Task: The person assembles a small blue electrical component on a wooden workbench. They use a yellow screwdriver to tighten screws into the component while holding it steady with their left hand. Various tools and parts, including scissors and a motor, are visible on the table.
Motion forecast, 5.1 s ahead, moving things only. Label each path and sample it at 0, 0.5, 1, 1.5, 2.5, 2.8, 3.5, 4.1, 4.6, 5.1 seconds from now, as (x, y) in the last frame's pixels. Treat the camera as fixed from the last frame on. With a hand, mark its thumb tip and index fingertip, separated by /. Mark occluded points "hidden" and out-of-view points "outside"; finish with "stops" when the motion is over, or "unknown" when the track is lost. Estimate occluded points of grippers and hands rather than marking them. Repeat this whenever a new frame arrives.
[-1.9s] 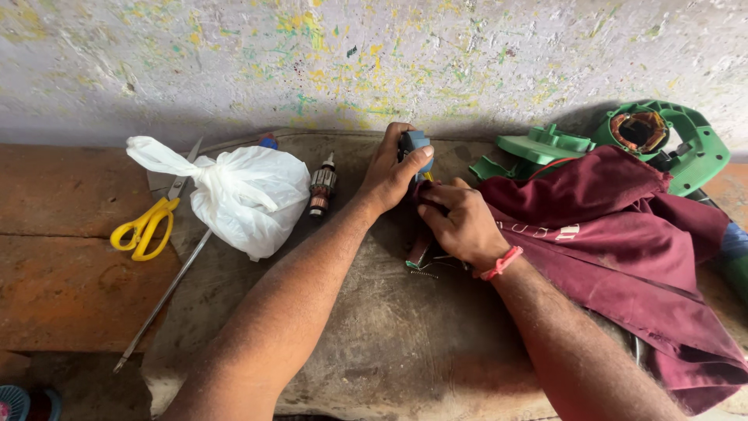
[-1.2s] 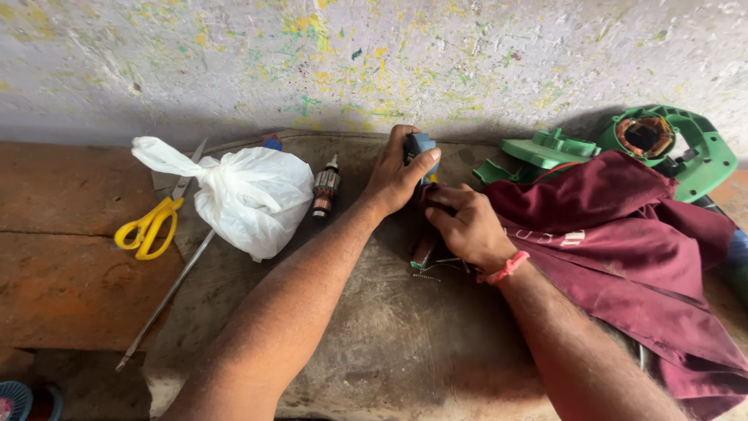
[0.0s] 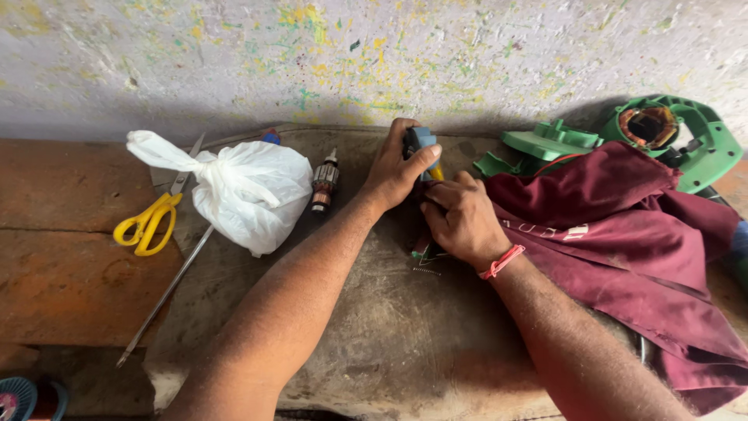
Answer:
left hand: (434, 154)/(420, 132) (434, 151)/(419, 130) (431, 147)/(417, 129) (429, 148)/(416, 130) (428, 148)/(418, 116) (432, 152)/(421, 121) stops
right hand: (423, 209)/(424, 204) (418, 209)/(422, 198) (427, 206)/(431, 199) (443, 198)/(435, 190) (484, 160)/(501, 167) (423, 210)/(427, 180) (433, 209)/(428, 187) (434, 204)/(429, 186) (438, 208)/(429, 193) (435, 197)/(440, 178)

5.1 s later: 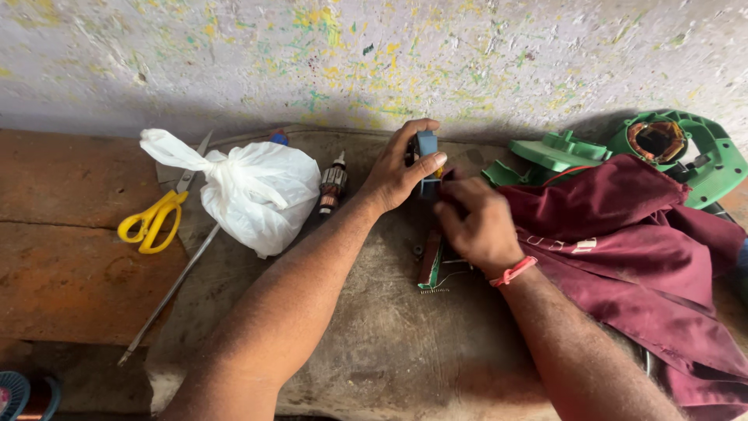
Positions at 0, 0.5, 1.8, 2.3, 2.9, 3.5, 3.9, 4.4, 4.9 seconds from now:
left hand: (440, 161)/(432, 128) (450, 164)/(439, 128) (441, 153)/(429, 120) (435, 145)/(423, 118) (442, 145)/(426, 128) (420, 125)/(419, 119) (427, 135)/(424, 124) (434, 138)/(424, 122) (434, 141)/(426, 121)
right hand: (445, 202)/(450, 183) (434, 220)/(432, 201) (484, 199)/(467, 162) (502, 165)/(532, 167) (437, 206)/(440, 190) (475, 175)/(492, 178) (512, 160)/(504, 159) (495, 194)/(496, 191) (435, 183)/(445, 171)

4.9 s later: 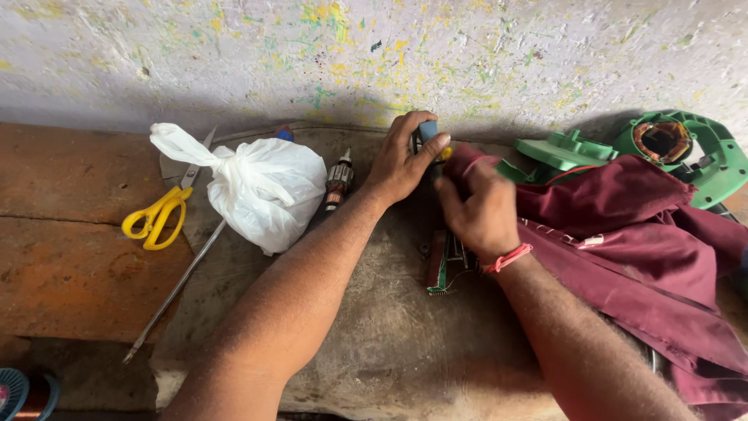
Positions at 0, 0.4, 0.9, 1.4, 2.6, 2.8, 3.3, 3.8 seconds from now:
left hand: (444, 139)/(434, 119) (452, 147)/(440, 125) (452, 148)/(439, 126) (454, 152)/(443, 126) (454, 157)/(444, 129) (449, 153)/(440, 126) (450, 151)/(439, 126) (454, 157)/(444, 129)
right hand: (444, 181)/(455, 170) (442, 214)/(450, 203) (444, 209)/(450, 201) (447, 208)/(447, 198) (440, 201)/(446, 199) (492, 165)/(486, 177) (435, 213)/(442, 203) (447, 204)/(446, 200)

